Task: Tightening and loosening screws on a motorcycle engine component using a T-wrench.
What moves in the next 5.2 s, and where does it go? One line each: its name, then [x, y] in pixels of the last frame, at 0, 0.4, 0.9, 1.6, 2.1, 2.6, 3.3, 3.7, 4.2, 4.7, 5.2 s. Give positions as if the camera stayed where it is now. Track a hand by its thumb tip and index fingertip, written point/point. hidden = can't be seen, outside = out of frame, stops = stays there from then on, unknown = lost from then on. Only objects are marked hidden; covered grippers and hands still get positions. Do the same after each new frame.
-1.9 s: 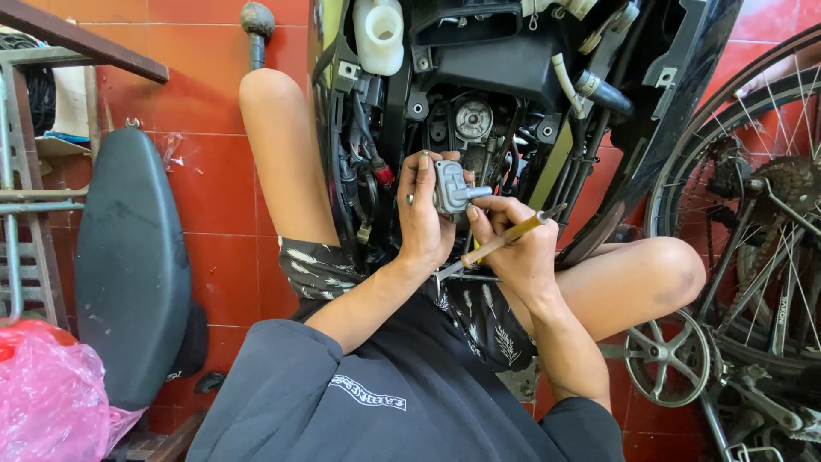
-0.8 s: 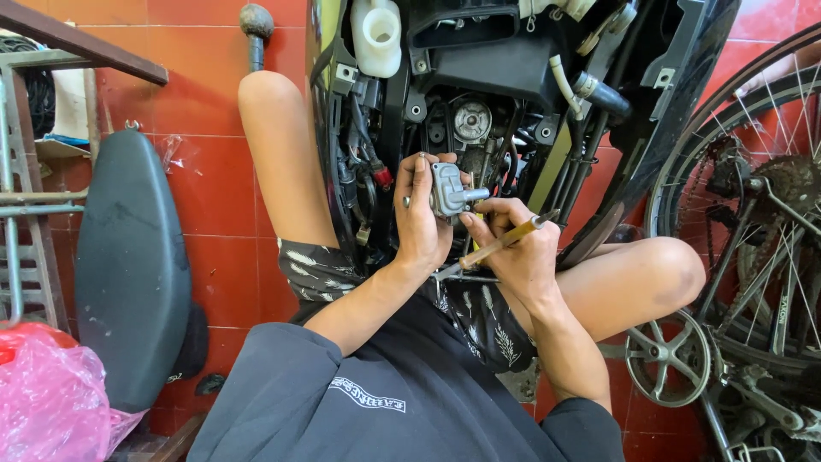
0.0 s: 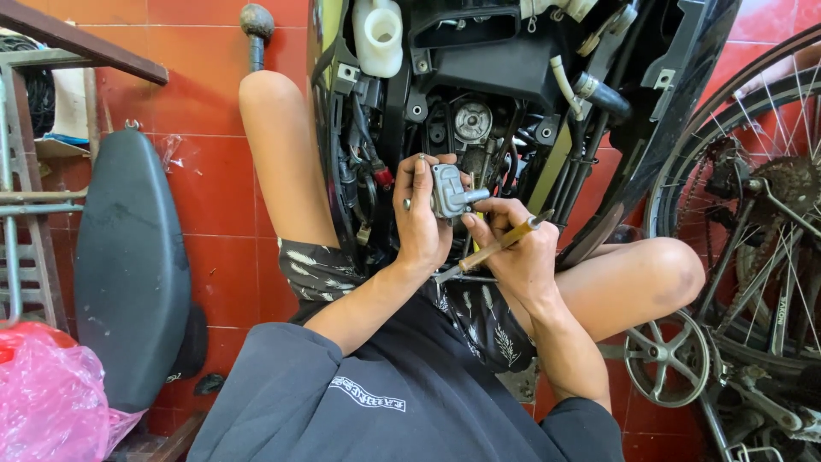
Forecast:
yellow Y-shaped three-way wrench: [504, 241] [498, 240] [497, 239] [500, 244] [502, 245] [516, 253] [531, 236] [530, 234] [513, 240] [550, 237] [515, 237]
grey metal valve cover with spout: [450, 191] [450, 191] [451, 191] [451, 191] [453, 192] [463, 204] [484, 235] [483, 233] [467, 200] [491, 206] [463, 223]
grey metal reed valve housing: [437, 195] [437, 195] [438, 195] [437, 195] [439, 196] [448, 207] [471, 236] [470, 234] [453, 203] [452, 195] [443, 186]
left hand: [417, 163]/[433, 162] [416, 164]/[433, 164] [419, 164]/[435, 164] [418, 163]/[435, 163] [420, 163]/[436, 165] [441, 165]/[458, 167] [495, 197]/[506, 204] [492, 192]/[501, 201] [455, 162]/[469, 167] [435, 157]/[452, 161] [422, 151]/[435, 157]
right hand: [470, 214]/[478, 208] [473, 211]/[481, 207] [470, 210]/[474, 210] [471, 215]/[475, 209] [474, 212]/[477, 209] [482, 214]/[487, 210] [500, 201]/[501, 193] [497, 197]/[498, 189] [476, 223]/[486, 202] [521, 205]/[516, 207] [488, 215]/[491, 220]

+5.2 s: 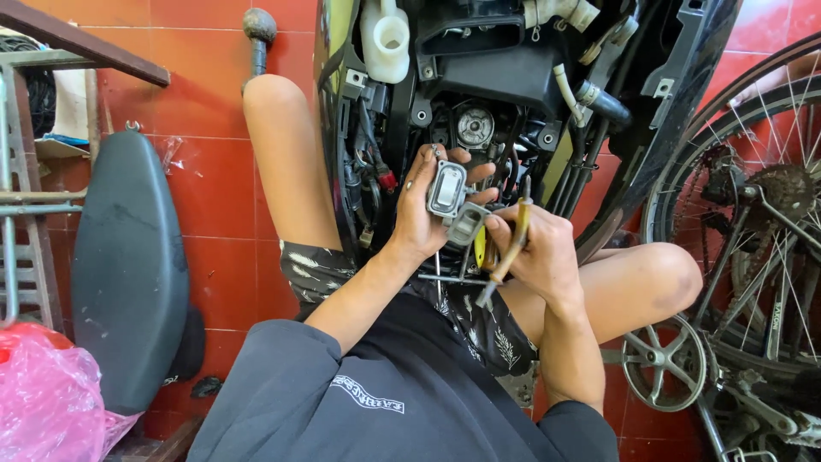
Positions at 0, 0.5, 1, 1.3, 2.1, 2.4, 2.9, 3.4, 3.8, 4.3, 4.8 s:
yellow Y-shaped three-way wrench: [518, 239] [529, 223] [525, 208] [542, 213] [535, 213] [525, 216] [526, 217] [528, 219] [543, 223] stops
grey metal valve cover with spout: [467, 225] [476, 225] [478, 214] [493, 216] [488, 220] [481, 225] [482, 228] [483, 230] [489, 231] stops
grey metal reed valve housing: [446, 189] [448, 192] [421, 187] [438, 196] [454, 206] [458, 203] [455, 207] stops
left hand: [427, 154]/[439, 160] [425, 154]/[439, 160] [392, 148]/[411, 153] [423, 161]/[439, 167] [480, 217]/[486, 213] [479, 213]/[487, 209] [477, 219]/[485, 213] [479, 217]/[484, 214] [484, 218]/[493, 214] [484, 220]/[494, 216] [484, 226]/[494, 219]
right hand: [491, 217]/[494, 222] [500, 210]/[495, 212] [500, 192]/[507, 210] [521, 193]/[506, 205] [516, 190]/[509, 210] [502, 200]/[503, 216] [503, 201]/[501, 216] [509, 200]/[502, 218] [525, 211]/[501, 214] stops

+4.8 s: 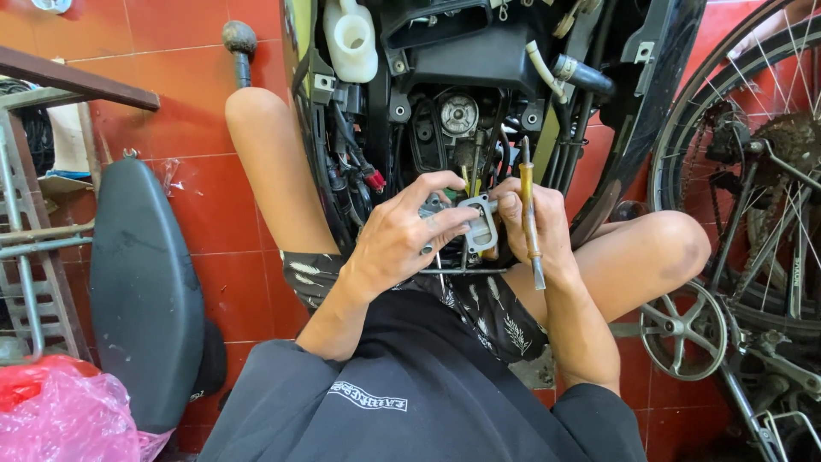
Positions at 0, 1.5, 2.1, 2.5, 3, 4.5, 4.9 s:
yellow Y-shaped three-way wrench: [529, 205] [477, 233] [480, 231] [469, 236] [468, 228] [510, 187] [526, 187]
grey metal valve cover with spout: [478, 223] [444, 230] [442, 227] [439, 224] stops
grey metal reed valve housing: [432, 205] [394, 259] [403, 256] [414, 254] [413, 255] [407, 190] [422, 187]
left hand: [465, 219]/[476, 211] [412, 252]/[419, 252] [423, 249]/[437, 226] [430, 244]/[438, 226] [428, 242]/[438, 229] [397, 150]/[425, 156] [412, 148]/[437, 156]
right hand: [506, 192]/[489, 203] [460, 213]/[466, 234] [465, 208]/[466, 241] [454, 217]/[460, 218] [455, 224]/[468, 229] [478, 175]/[463, 157] [493, 183]/[475, 173]

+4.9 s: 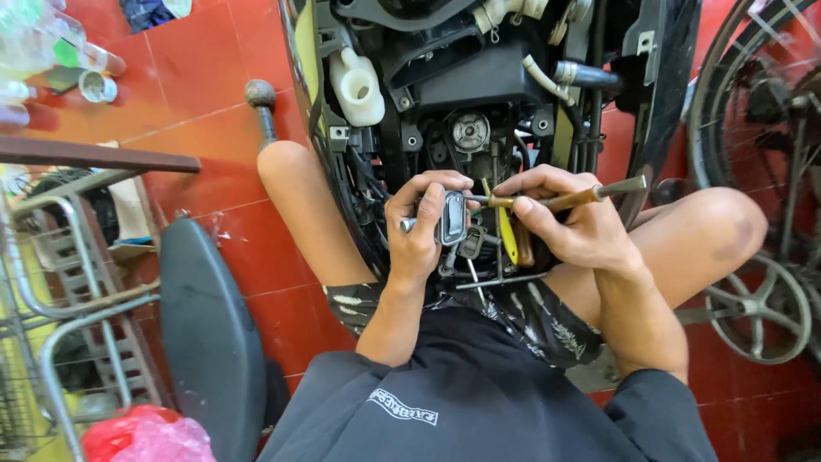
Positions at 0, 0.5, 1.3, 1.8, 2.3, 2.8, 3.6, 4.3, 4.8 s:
yellow Y-shaped three-way wrench: [552, 203] [555, 207] [550, 218] [538, 225] [536, 222] [535, 187] [562, 203] [537, 230] [548, 217]
grey metal reed valve housing: [450, 217] [461, 219] [464, 224] [457, 225] [444, 225] [442, 222] [463, 230] [457, 227] [479, 231]
left hand: [436, 183]/[461, 185] [449, 188]/[469, 189] [457, 193]/[481, 195] [449, 194]/[475, 200] [438, 192]/[464, 193] [432, 186]/[455, 186] [455, 194]/[477, 195] [451, 191]/[473, 196] [466, 195]/[490, 197]
right hand: [519, 203]/[499, 196] [520, 211]/[503, 201] [508, 218]/[494, 209] [503, 224]/[490, 221] [488, 222]/[511, 197] [535, 206]/[527, 188] [534, 205]/[552, 191] [495, 243]/[509, 226] [523, 238]/[539, 208]

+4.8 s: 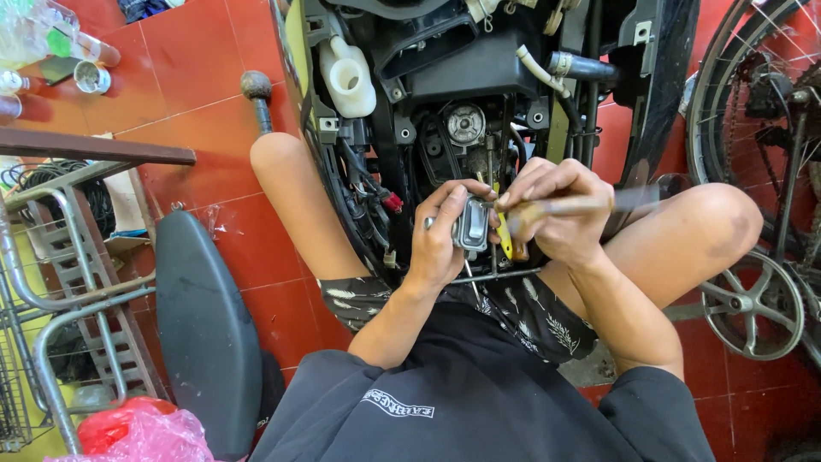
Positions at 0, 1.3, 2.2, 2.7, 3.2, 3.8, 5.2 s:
yellow Y-shaped three-way wrench: [541, 209] [520, 199] [510, 178] [541, 197] [503, 189] [540, 198] [511, 207]
left hand: [459, 186]/[485, 189] [477, 207]/[482, 194] [469, 204]/[476, 193] [475, 205]/[478, 193] [480, 206]/[479, 195] [474, 201]/[478, 192] [469, 202]/[481, 186]
right hand: [515, 231]/[533, 200] [491, 203]/[508, 195] [490, 197]/[493, 161] [497, 202]/[495, 187] [490, 201]/[487, 173] [493, 199]/[492, 168] [489, 208]/[487, 199]

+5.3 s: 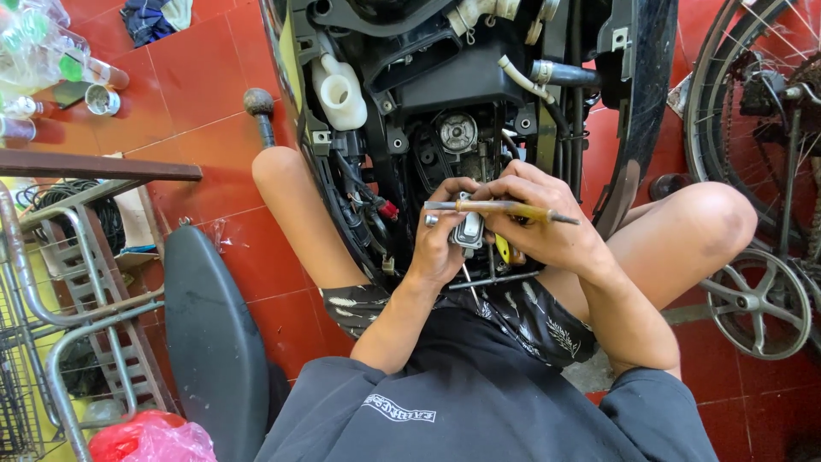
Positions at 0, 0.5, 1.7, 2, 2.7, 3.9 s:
yellow Y-shaped three-way wrench: [504, 207] [512, 210] [511, 213] [545, 173] [551, 178] [540, 181]
right hand: [484, 207]/[479, 198] [476, 212]/[479, 202] [479, 218]/[484, 204] [531, 177]/[502, 162] [516, 185]/[531, 126] [495, 205]/[507, 182]

